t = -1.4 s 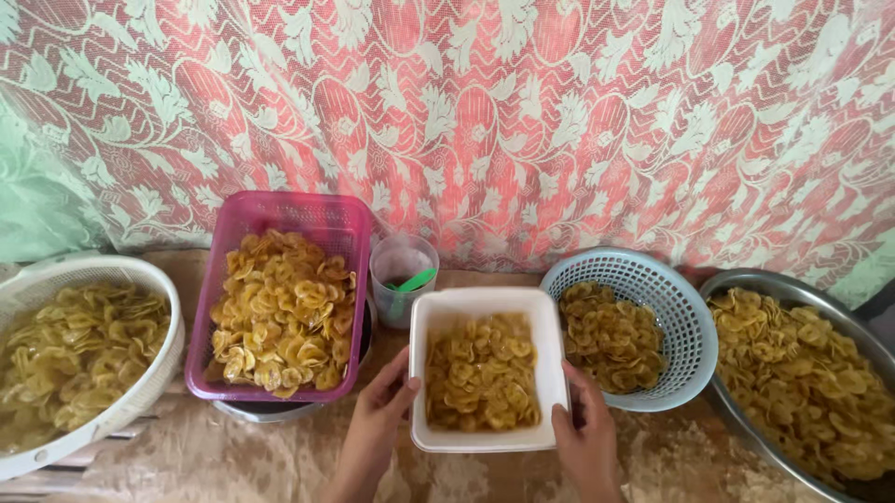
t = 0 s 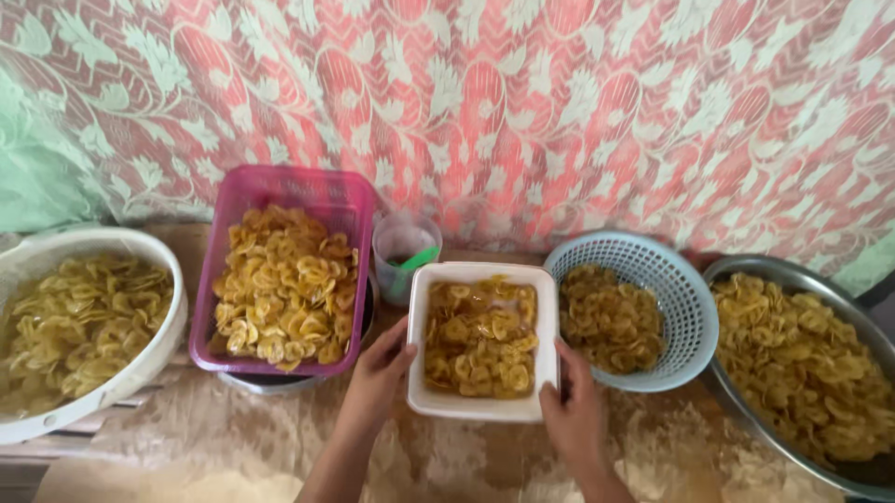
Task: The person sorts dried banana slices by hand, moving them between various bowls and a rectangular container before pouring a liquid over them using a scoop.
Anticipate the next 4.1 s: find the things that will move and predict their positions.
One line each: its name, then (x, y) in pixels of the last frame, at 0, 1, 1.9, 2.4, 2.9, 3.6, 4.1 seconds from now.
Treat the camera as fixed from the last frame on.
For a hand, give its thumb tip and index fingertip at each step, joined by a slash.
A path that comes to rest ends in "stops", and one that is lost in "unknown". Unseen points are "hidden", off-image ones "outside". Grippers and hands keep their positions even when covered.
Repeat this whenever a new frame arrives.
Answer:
white square plastic cracker tub: (482, 341) (484, 339) (487, 345) (484, 362) (663, 261) (704, 241) (710, 264)
left hand: (411, 349)/(413, 324) (410, 351)/(409, 323) (418, 356)/(413, 325) (423, 374)/(413, 338) (523, 304)/(515, 279) (553, 331)/(535, 294) (552, 326)/(535, 289)
right hand: (549, 388)/(561, 348) (549, 381)/(558, 344) (549, 377)/(558, 341) (552, 384)/(559, 345) (733, 309)/(760, 261) (723, 300)/(706, 282) (735, 325)/(714, 302)

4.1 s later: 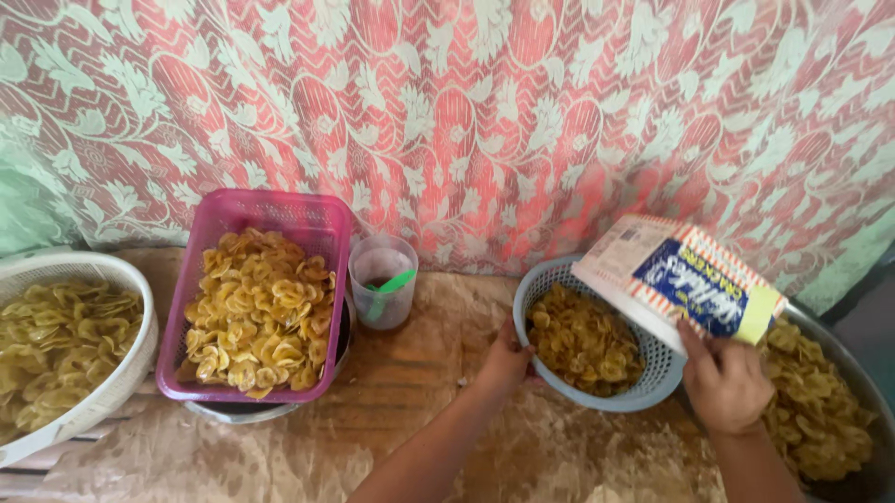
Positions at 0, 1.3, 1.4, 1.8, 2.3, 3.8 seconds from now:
white square plastic cracker tub: (678, 284) (660, 270) (585, 291) (446, 387) (447, 379) (444, 373)
left hand: (532, 347)/(515, 311) (283, 461)/(264, 417) (215, 480)/(188, 440) (194, 492)/(166, 443) outside/(148, 458) (460, 197)/(418, 175)
right hand: (704, 343)/(683, 321) (697, 330)/(737, 296) (634, 343)/(656, 307) (500, 396)/(506, 364) (500, 393)/(525, 356) (528, 264)/(502, 258)

